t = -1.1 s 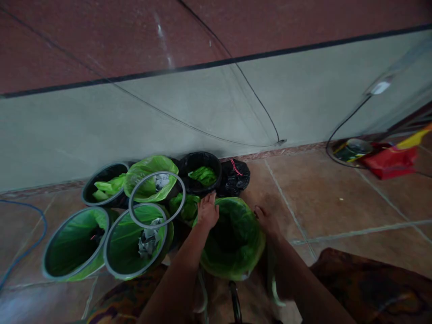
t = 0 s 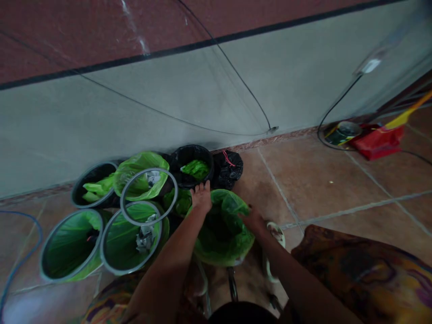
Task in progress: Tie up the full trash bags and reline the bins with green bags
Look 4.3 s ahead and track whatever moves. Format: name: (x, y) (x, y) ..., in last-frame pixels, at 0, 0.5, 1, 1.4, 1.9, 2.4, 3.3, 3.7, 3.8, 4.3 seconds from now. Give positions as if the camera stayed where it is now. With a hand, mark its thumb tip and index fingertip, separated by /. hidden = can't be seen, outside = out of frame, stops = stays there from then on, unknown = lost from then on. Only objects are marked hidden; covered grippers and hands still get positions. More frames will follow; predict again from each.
left hand: (210, 199)/(210, 184) (241, 259)/(238, 251) (216, 273)/(218, 261) (213, 266)/(215, 261) (211, 267)/(214, 263) (217, 271)/(218, 262) (212, 261)/(212, 238) (194, 224)/(193, 216) (192, 225)/(194, 219) (204, 203)/(203, 193)
right hand: (241, 214)/(245, 207) (252, 222)/(245, 219) (248, 263)/(239, 258) (250, 254)/(241, 253) (247, 258)/(243, 259) (243, 258)/(239, 257) (239, 242)/(229, 228) (244, 218)/(241, 214) (245, 218)/(242, 217) (221, 195)/(219, 188)

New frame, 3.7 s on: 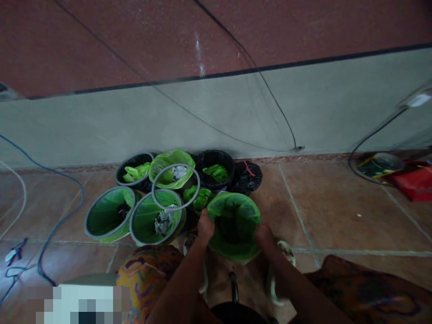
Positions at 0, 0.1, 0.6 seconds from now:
left hand: (209, 219)/(209, 212) (207, 219)/(209, 214) (221, 202)/(221, 193)
right hand: (257, 225)/(254, 221) (258, 225)/(254, 224) (238, 199)/(237, 192)

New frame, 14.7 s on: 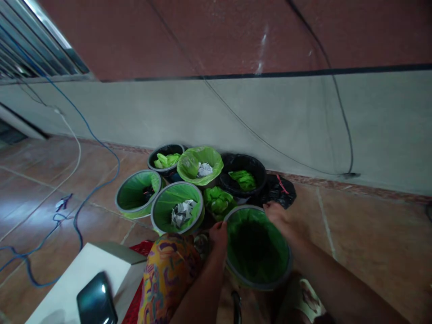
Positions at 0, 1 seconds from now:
left hand: (225, 222)/(226, 223) (224, 241)/(220, 230)
right hand: (262, 203)/(260, 200) (277, 265)/(289, 255)

